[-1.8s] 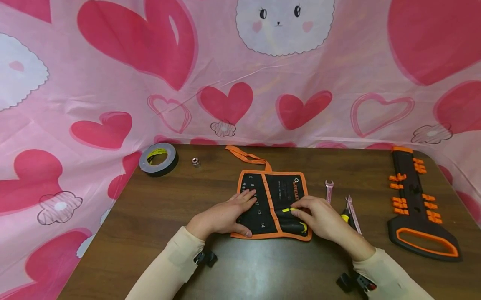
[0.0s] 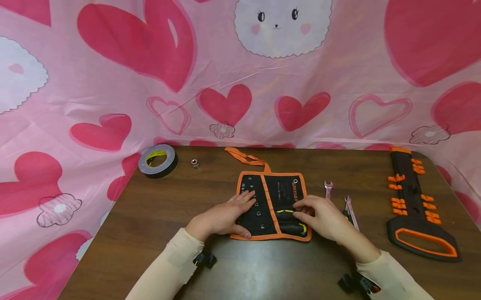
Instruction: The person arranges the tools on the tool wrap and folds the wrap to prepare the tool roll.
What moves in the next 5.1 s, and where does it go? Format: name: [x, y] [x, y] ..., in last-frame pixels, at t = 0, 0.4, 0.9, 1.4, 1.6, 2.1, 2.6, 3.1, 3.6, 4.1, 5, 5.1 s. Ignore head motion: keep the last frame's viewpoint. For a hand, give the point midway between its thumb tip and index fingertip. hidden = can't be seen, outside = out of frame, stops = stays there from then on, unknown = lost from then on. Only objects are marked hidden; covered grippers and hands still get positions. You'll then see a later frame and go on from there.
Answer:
silver combination wrench: [328, 195] [328, 195] [328, 195] [328, 195] [328, 195] [328, 195] [330, 211] [329, 209] [333, 208] [328, 200] [322, 195] [320, 196]
right hand: [294, 214] [300, 215] [311, 212] [322, 211] [326, 209] [329, 208] [329, 209] [326, 210] [327, 209] [328, 202] [324, 200] [322, 201]

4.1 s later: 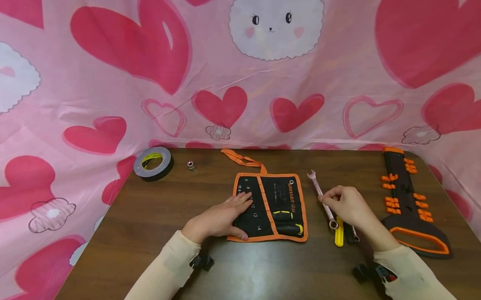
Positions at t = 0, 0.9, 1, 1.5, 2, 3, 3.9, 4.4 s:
silver combination wrench: [322, 200] [316, 195] [314, 197] [305, 200] [302, 207] [292, 206] [287, 209] [285, 208]
right hand: [324, 202] [320, 200] [318, 201] [308, 207] [303, 211] [298, 208] [293, 208] [285, 208]

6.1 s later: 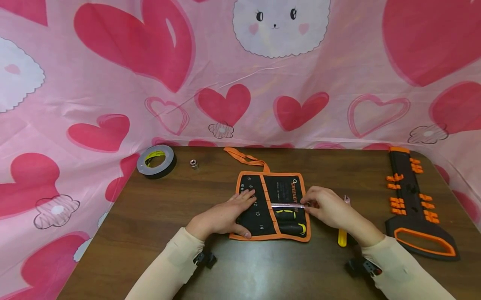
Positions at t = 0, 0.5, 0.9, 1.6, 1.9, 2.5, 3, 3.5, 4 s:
silver combination wrench: [286, 205] [279, 205] [276, 205] stops
right hand: [303, 210] [295, 210] [290, 209] [288, 207] [292, 206] [304, 208] [312, 209] [321, 211] [333, 216]

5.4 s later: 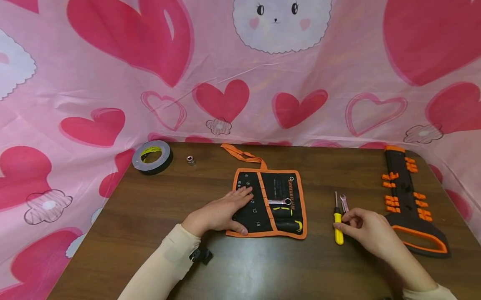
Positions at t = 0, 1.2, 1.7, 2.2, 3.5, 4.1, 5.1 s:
yellow-handled screwdriver: [337, 218] [334, 209] [326, 200] [321, 198] [301, 195] [294, 194] [283, 192]
right hand: [341, 227] [339, 217] [331, 205] [326, 201] [307, 197] [299, 196] [288, 193]

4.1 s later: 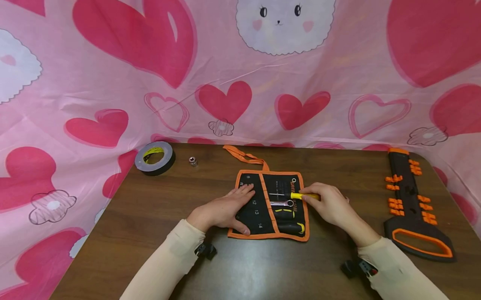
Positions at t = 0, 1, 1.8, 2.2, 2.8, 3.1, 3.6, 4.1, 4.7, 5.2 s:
yellow-handled screwdriver: [297, 196] [285, 194] [279, 194] [277, 194] [276, 193] [275, 193] stops
right hand: [302, 198] [291, 195] [285, 193] [285, 193] [283, 194] [282, 194] [277, 194] [279, 192] [285, 195] [293, 194]

